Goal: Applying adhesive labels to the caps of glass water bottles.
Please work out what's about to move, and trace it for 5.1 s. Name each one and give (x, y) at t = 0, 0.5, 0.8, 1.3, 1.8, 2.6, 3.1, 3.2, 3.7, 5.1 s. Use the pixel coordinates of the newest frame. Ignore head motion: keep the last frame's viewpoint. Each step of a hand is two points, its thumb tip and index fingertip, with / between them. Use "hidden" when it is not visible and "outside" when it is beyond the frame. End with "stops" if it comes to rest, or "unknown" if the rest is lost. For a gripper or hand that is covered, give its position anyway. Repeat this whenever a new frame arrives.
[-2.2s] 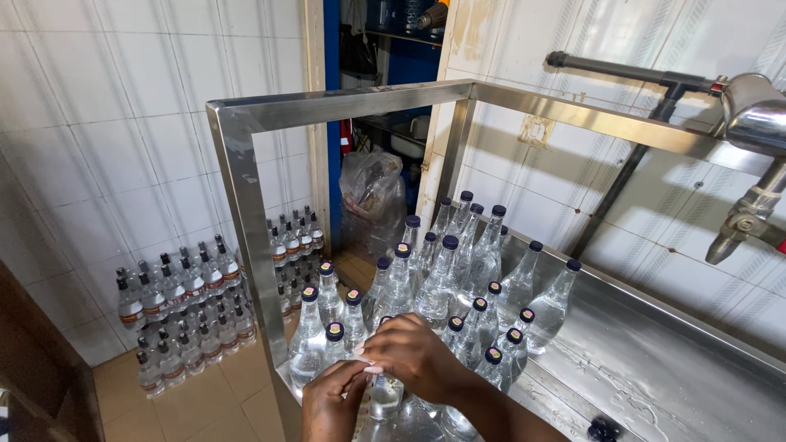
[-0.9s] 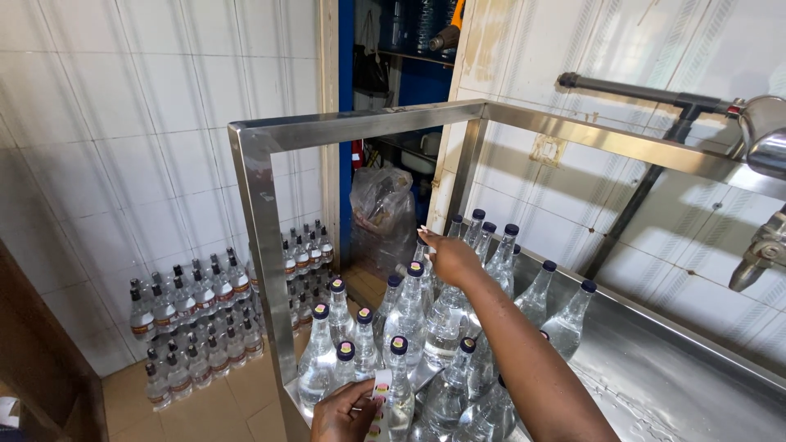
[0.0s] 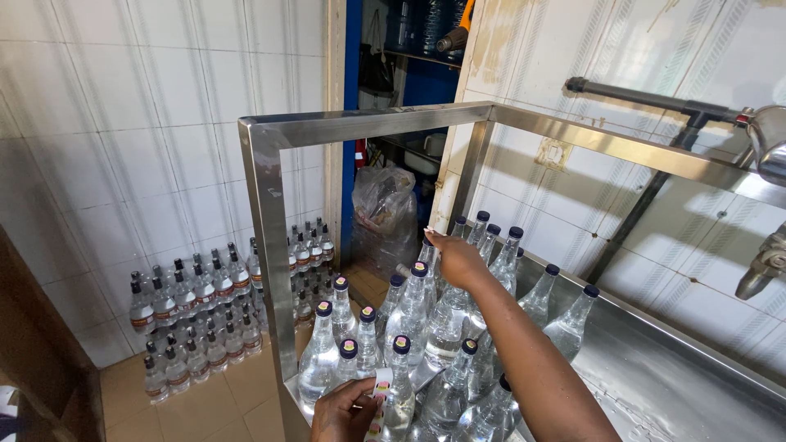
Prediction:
round pink and yellow sticker: hidden hidden hidden hidden hidden (428, 308) (469, 257) stops
right hand: (453, 263)/(425, 229) (455, 258)/(428, 233) (440, 253)/(439, 227) (389, 388)/(378, 380) (388, 396)/(378, 379) (438, 309)/(428, 309) (466, 267)/(469, 248) (464, 269)/(467, 252) (445, 299)/(457, 267) (495, 236)/(496, 218)

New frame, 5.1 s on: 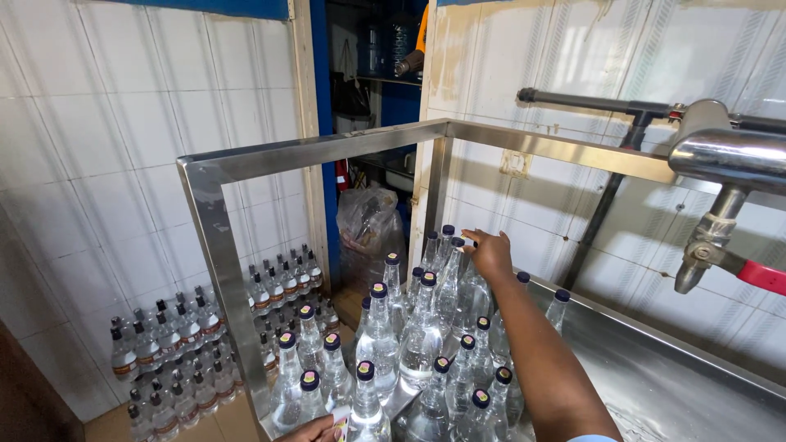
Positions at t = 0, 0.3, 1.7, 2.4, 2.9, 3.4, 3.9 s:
white backing strip of round stickers: hidden (340, 434) (344, 426) (358, 402) (343, 415) (331, 426) (323, 426)
right hand: (462, 248)/(460, 229) (457, 248)/(455, 231) (339, 422)/(339, 390) (410, 310)/(396, 305) (448, 238)/(450, 221) (445, 242)/(446, 226) (422, 248)/(423, 231)

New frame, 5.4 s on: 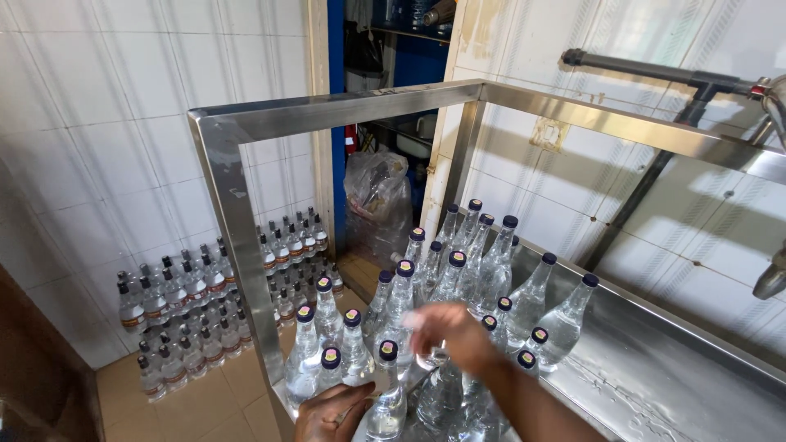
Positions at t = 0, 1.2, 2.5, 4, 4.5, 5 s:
white backing strip of round stickers: (366, 395) (366, 405) (378, 420) (431, 423) (397, 428) (370, 432)
left hand: (368, 401)/(374, 387) (364, 414)/(366, 397) (374, 431)/(379, 414) (422, 436)/(426, 418) unknown
right hand: (418, 317)/(411, 339) (509, 228)/(512, 213) (580, 281)/(589, 261) (444, 407)/(433, 410) (548, 269)/(554, 249) (543, 271)/(541, 252)

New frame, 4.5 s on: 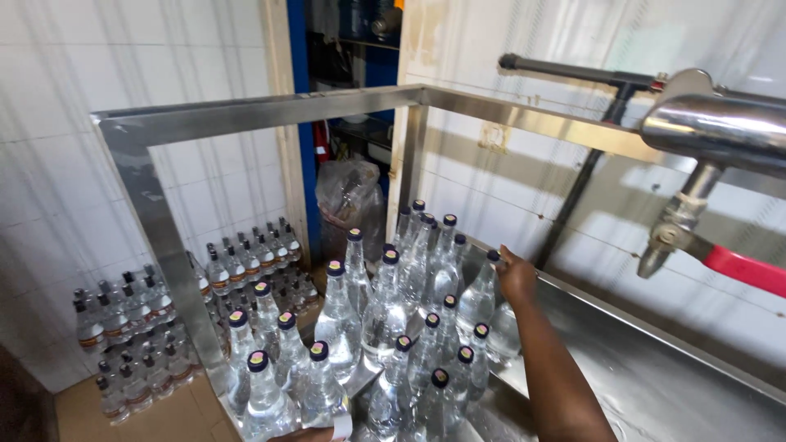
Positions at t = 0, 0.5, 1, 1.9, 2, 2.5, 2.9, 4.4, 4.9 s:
white backing strip of round stickers: (333, 425) (311, 432) outside (21, 301) (26, 279) (79, 214) (198, 192) (394, 231) (398, 221)
right hand: (497, 264)/(502, 245) (493, 267)/(491, 249) (433, 280)/(445, 266) (22, 251)/(23, 250) (20, 232)/(17, 230) (72, 185)/(70, 177) (192, 165)/(195, 165) (470, 299)/(505, 304) (465, 299)/(497, 304)

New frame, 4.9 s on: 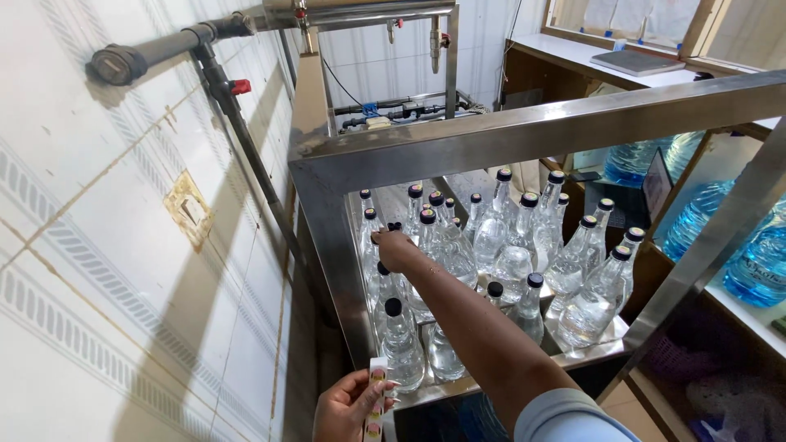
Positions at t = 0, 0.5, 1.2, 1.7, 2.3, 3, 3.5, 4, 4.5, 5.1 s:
white backing strip of round stickers: (376, 395) (387, 386) (418, 354) (415, 363) (421, 383) (413, 348) (392, 363) (392, 357) (432, 355) (443, 347)
left hand: (384, 381)/(385, 372) (383, 348)/(391, 351) (420, 358)/(421, 349) (423, 360)/(417, 362) (427, 359)/(420, 354) (415, 351)/(412, 344) (388, 344)/(391, 339) (389, 339)/(397, 339) (427, 350)/(437, 334) (438, 335)/(438, 331)
right hand: (398, 260)/(380, 242) (394, 359)/(383, 323) (427, 344)/(411, 343) (411, 303)/(401, 301) (396, 322)/(382, 305) (425, 338)/(411, 339) (384, 269)/(379, 256) (388, 276)/(382, 260) (438, 328)/(425, 322) (448, 299)/(444, 289)

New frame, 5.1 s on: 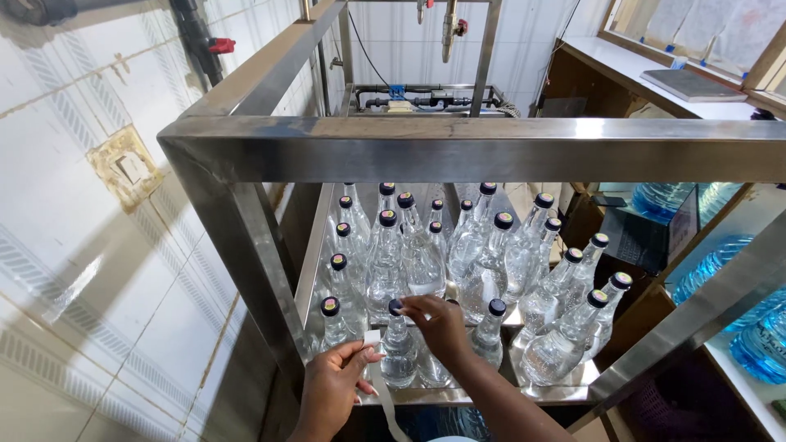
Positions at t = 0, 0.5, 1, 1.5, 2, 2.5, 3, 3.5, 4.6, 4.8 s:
white backing strip of round stickers: (375, 362) (366, 350) (372, 350) (406, 350) (428, 344) (428, 334) (438, 346) (444, 351) (493, 356) (482, 332)
left hand: (371, 348)/(377, 343) (366, 357)/(371, 342) (371, 354)/(378, 344) (406, 358)/(417, 346) (433, 359)/(442, 349) (433, 343)/(438, 340) (432, 335)/(431, 324) (439, 336)/(436, 331) (493, 347)/(499, 338) (484, 348)/(493, 339)
right hand: (401, 310)/(401, 298) (387, 321)/(390, 297) (398, 320)/(400, 294) (406, 348)/(403, 338) (437, 343)/(436, 341) (442, 340)/(436, 330) (452, 319)/(450, 310) (455, 327)/(447, 311) (507, 325)/(498, 318) (494, 324)/(491, 322)

